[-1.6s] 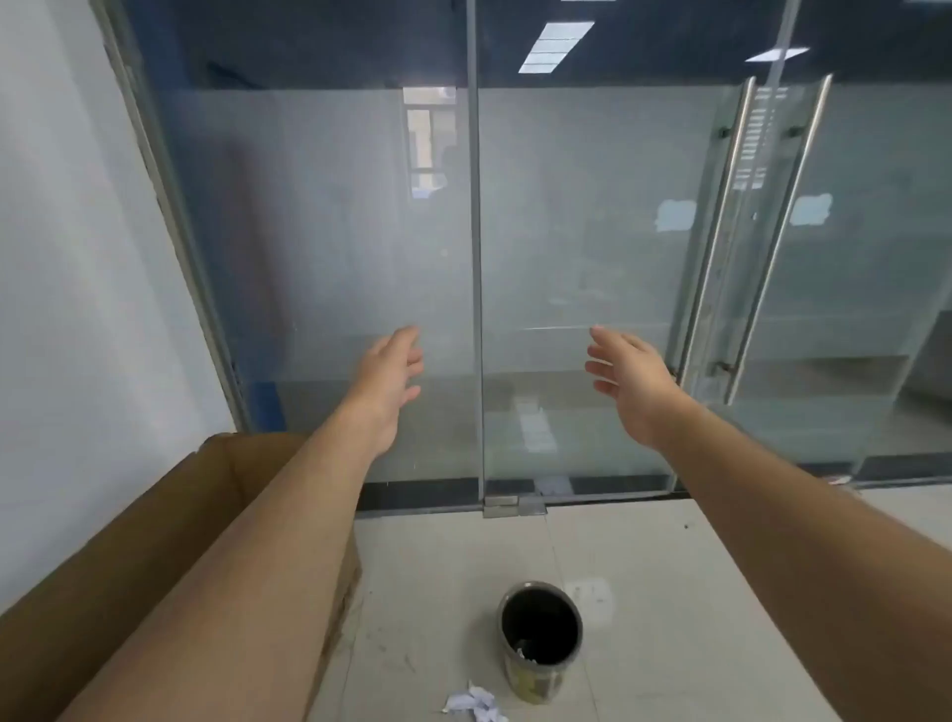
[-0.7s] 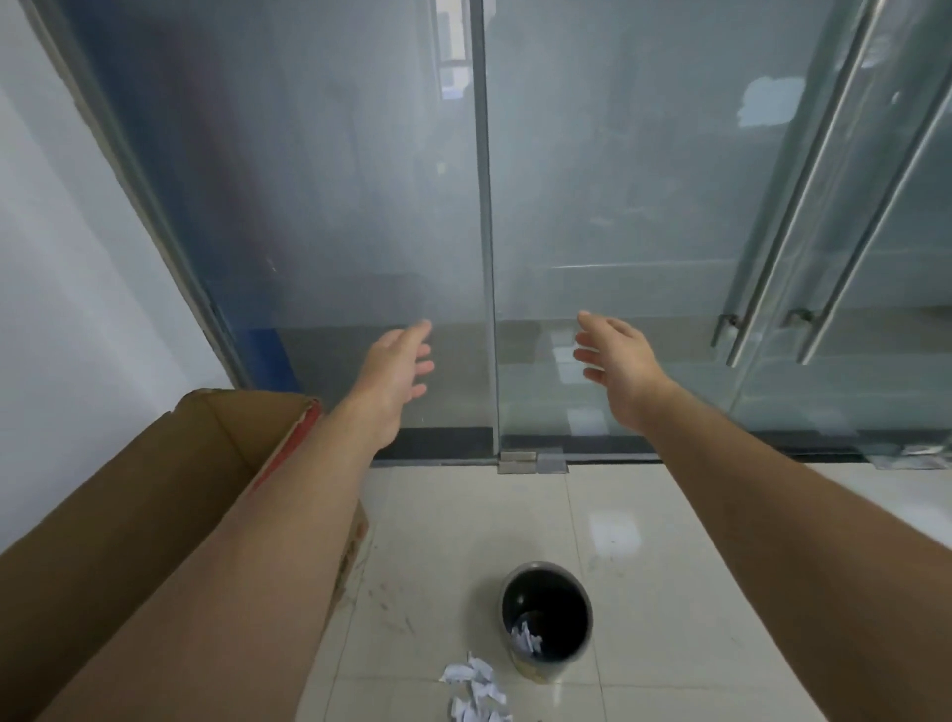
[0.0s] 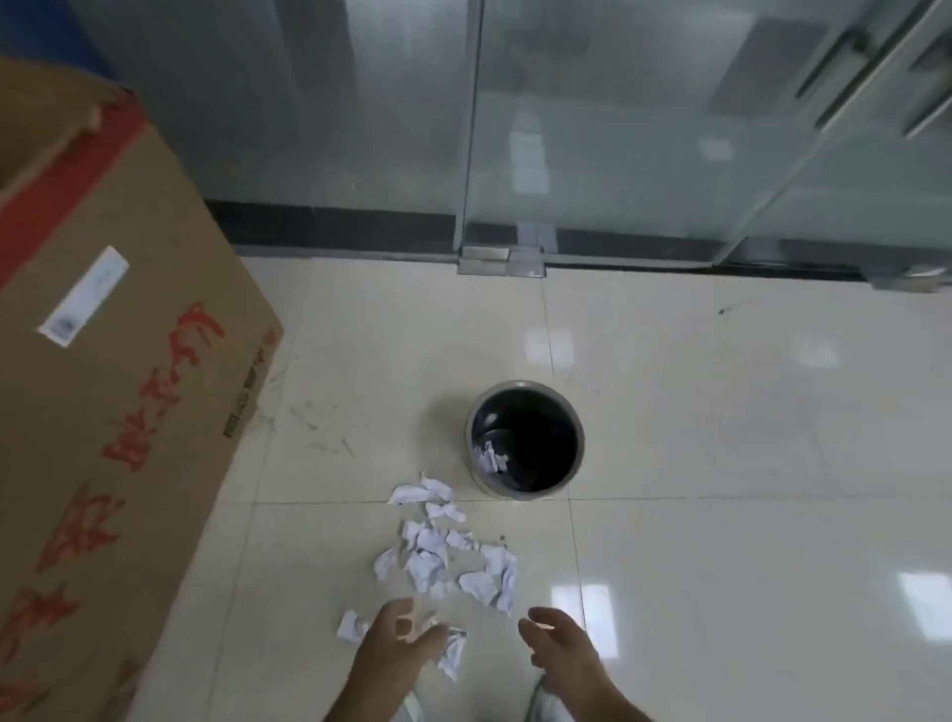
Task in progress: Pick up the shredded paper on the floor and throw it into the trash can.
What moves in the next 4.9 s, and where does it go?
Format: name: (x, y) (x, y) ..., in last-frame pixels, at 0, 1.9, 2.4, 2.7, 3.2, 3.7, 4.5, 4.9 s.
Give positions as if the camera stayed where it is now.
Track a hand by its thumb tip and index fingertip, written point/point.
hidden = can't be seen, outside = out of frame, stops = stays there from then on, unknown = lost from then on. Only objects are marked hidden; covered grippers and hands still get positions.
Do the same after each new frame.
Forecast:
large bunch of white paper scraps: (445, 566) (485, 382) (539, 396) (512, 457) stops
small bunch of white paper scraps: (427, 497) (427, 497) (427, 497) (427, 497) (427, 497) (463, 533) (430, 438) (543, 430)
left hand: (459, 641)/(428, 614) (488, 432)/(487, 404) (533, 465)/(534, 419) (507, 467)/(506, 413) (426, 529)/(423, 473) (449, 523)/(452, 504) (433, 437)/(443, 435) (536, 437)/(546, 425)
right hand: (516, 633)/(524, 625) (487, 430)/(499, 410) (541, 457)/(563, 415) (515, 461)/(535, 421) (449, 589)/(471, 530) (458, 548)/(474, 510) (438, 450)/(445, 423) (536, 452)/(549, 425)

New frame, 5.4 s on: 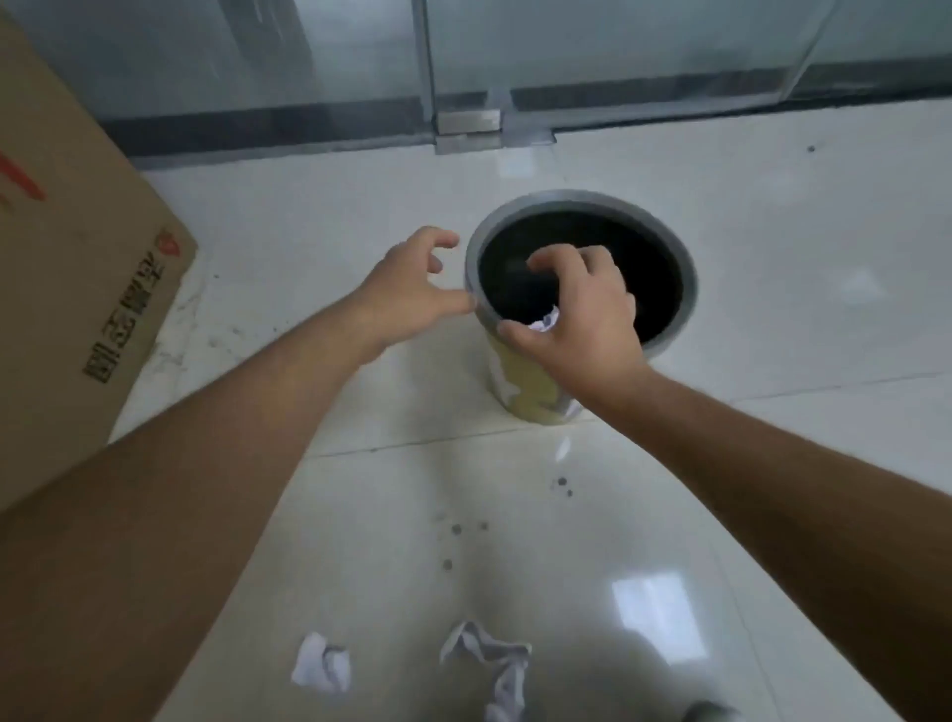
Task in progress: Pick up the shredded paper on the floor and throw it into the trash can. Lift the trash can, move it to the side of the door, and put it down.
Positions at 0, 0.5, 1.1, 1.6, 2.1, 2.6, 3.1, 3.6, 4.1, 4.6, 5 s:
yellow trash can with gray rim: (577, 302) (577, 302) (577, 302) (577, 302) (577, 302) (577, 302) (580, 263) hidden hidden hidden hidden
small bunch of twisted white paper scraps: (492, 665) (492, 665) (467, 570) (575, 180) (589, 246) hidden hidden hidden hidden hidden hidden
left hand: (479, 299)/(458, 241) outside/(355, 625) (467, 599)/(472, 544) (564, 244)/(570, 164) (587, 281)/(569, 155) (497, 246)/(463, 231) (472, 245)/(466, 215) unknown
right hand: (499, 322)/(531, 260) outside/(519, 633) (467, 580)/(461, 547) (568, 200)/(571, 164) (625, 282)/(629, 162) (673, 291)/(700, 246) (712, 266)/(710, 214) unknown

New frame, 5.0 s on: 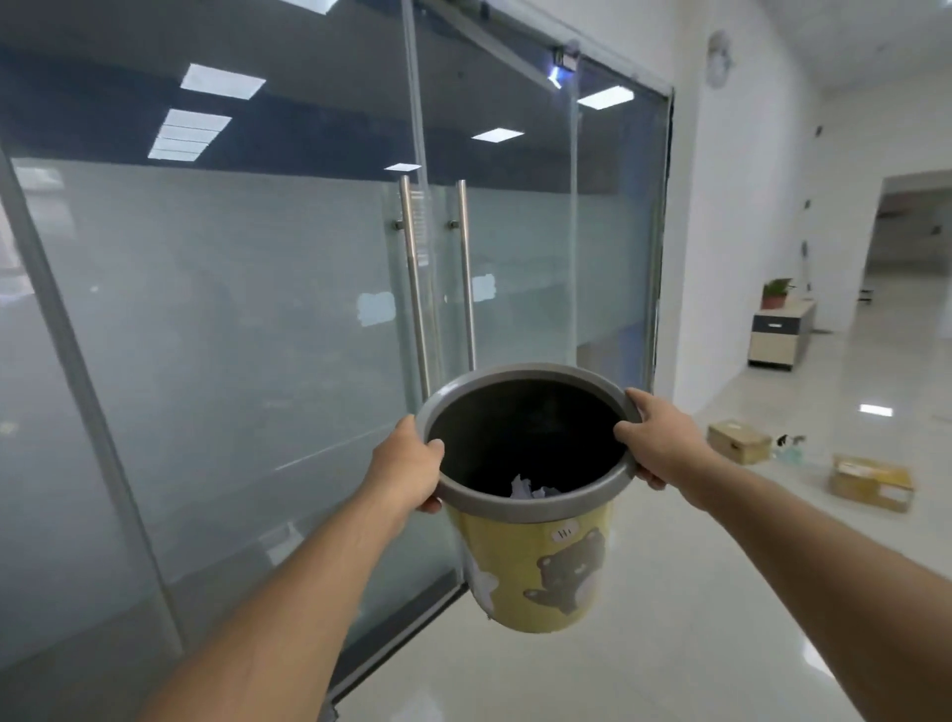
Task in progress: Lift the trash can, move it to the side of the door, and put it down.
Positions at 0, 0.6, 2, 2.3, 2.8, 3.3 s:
yellow trash can with gray rim: (530, 491) (581, 430) (589, 355) (585, 353) (574, 421) (571, 574)
left hand: (431, 435)/(435, 429) (503, 385)/(502, 380) (545, 335)/(541, 332) (542, 334)/(537, 330) (537, 413)/(530, 404) (538, 567)/(532, 557)
right hand: (626, 431)/(610, 404) (649, 388)/(636, 371) (627, 337)/(624, 327) (623, 336)/(621, 326) (612, 417)/(608, 407) (607, 573)/(604, 560)

